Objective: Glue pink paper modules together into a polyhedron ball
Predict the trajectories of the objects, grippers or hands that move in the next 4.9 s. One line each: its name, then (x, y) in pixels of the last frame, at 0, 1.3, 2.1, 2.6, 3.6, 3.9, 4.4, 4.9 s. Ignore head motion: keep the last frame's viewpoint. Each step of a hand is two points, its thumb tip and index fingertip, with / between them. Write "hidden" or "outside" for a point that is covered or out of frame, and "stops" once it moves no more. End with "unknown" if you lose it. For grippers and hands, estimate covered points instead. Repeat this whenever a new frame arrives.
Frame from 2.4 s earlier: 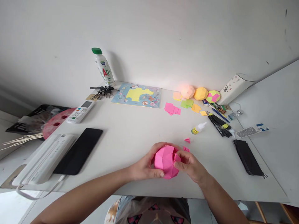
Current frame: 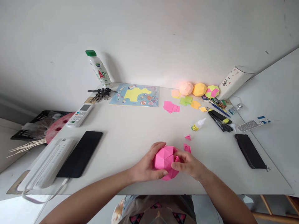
left hand: (168, 174)/(167, 144) (159, 180)/(163, 145) (155, 175)/(161, 142) (159, 177)/(164, 147) (161, 170)/(166, 144) (160, 167)/(164, 143) (160, 159)/(166, 143) (152, 165)/(161, 139)
right hand: (172, 164)/(169, 166) (179, 153)/(171, 147) (175, 151)/(162, 149) (180, 149)/(166, 146) (173, 152)/(164, 146) (177, 146)/(166, 144) (175, 148)/(167, 144) (183, 151)/(169, 143)

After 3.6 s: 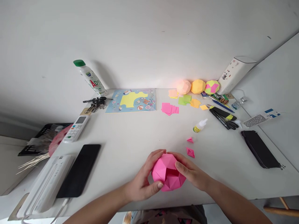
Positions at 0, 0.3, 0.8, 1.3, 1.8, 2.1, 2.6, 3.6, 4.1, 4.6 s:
pink paper polyhedron ball: (169, 172) (170, 170) (170, 174) (163, 172) (164, 175) (164, 173) (164, 165) (167, 189) (167, 175) (165, 174)
left hand: (162, 184)/(165, 153) (161, 181)/(163, 152) (160, 171)/(166, 150) (151, 180)/(160, 148) (153, 183)/(163, 149) (155, 184)/(161, 149) (156, 162)/(161, 147) outside/(175, 166) (163, 196)/(168, 155) (154, 177)/(166, 152)
right hand: (174, 161)/(164, 154) (177, 154)/(166, 151) (176, 156)/(168, 150) (184, 162)/(169, 152) (185, 154)/(182, 164) (182, 155)/(183, 167) (175, 161)/(171, 153) (175, 159)/(170, 156) (178, 158)/(171, 155) (175, 190)/(171, 170)

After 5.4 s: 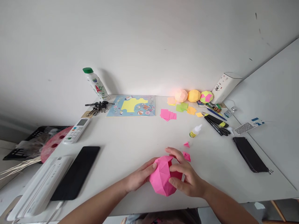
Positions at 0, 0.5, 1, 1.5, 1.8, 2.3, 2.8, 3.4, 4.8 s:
pink paper polyhedron ball: (165, 176) (165, 177) (167, 180) (165, 180) (165, 182) (164, 180) (164, 180) (166, 181) (166, 160)
left hand: (157, 162)/(168, 162) (158, 158)/(167, 164) (159, 185)/(165, 162) (165, 194)/(167, 174) (164, 189)/(162, 175) (167, 196)/(158, 180) (160, 180)/(159, 183) (160, 197)/(162, 189) (159, 171)/(162, 172)
right hand: (170, 180)/(167, 177) (169, 181)/(170, 179) (167, 186)/(167, 182) (166, 195)/(166, 176) (167, 187)/(169, 178) (163, 192)/(162, 179) (173, 169)/(172, 167) (188, 135)/(197, 127) unknown

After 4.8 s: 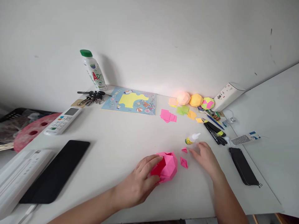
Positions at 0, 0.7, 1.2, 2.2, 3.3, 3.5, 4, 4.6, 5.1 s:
pink paper polyhedron ball: (165, 167) (165, 167) (166, 168) (167, 170) (165, 168) (165, 171) (164, 170) (160, 171) (160, 165)
folded pink paper module: (184, 162) (180, 160) (179, 159) (172, 211) (191, 161) (190, 159) (186, 158) stops
glue bottle with yellow label: (192, 139) (192, 139) (192, 139) (192, 139) (192, 139) (192, 139) (193, 138) (192, 137) (199, 146)
left hand: (156, 179)/(159, 180) (158, 181)/(162, 163) (157, 178)/(162, 163) (155, 207)/(163, 187) (151, 168)/(159, 163) (153, 172)/(159, 171) (159, 187)/(167, 175) (149, 182)/(156, 175) (157, 177)/(155, 173)

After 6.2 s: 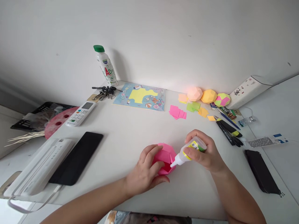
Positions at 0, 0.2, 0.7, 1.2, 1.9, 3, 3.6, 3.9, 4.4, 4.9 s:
pink paper polyhedron ball: (164, 159) (164, 159) (163, 160) (168, 167) (167, 171) (168, 174) (167, 175) stops
glue bottle with yellow label: (191, 151) (189, 152) (190, 152) (188, 163) (186, 162) (183, 163) (179, 152) (179, 152) (174, 150) (172, 152)
left hand: (169, 178)/(164, 165) (169, 180)/(162, 165) (166, 177)/(160, 173) (163, 176)/(163, 177) (164, 174)/(165, 178) (164, 177)/(164, 183) (164, 177)/(165, 183) (164, 178)/(163, 184) stops
right hand: (183, 150)/(189, 147) (181, 150)/(187, 147) (183, 149)/(187, 146) (180, 164)/(186, 155) (178, 162)/(184, 154) (175, 163)/(180, 152) (175, 146)/(177, 142) (175, 145)/(177, 143) (172, 143)/(172, 142) (171, 144)/(170, 144)

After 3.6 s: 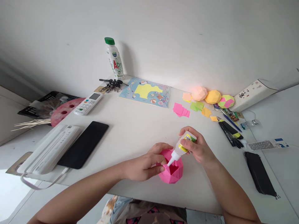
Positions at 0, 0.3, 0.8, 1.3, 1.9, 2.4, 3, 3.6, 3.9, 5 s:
glue bottle with yellow label: (184, 145) (183, 145) (178, 144) (176, 145) (176, 145) (178, 147) (207, 126) (215, 144) (213, 143) (212, 143)
right hand: (180, 140)/(181, 137) (179, 139)/(180, 137) (176, 137)/(175, 137) (175, 138)/(173, 139) (175, 138)/(173, 139) (175, 138)/(174, 141) (207, 132)/(199, 129) (205, 143)/(207, 141) (202, 142)/(206, 142) (195, 154)/(201, 161)

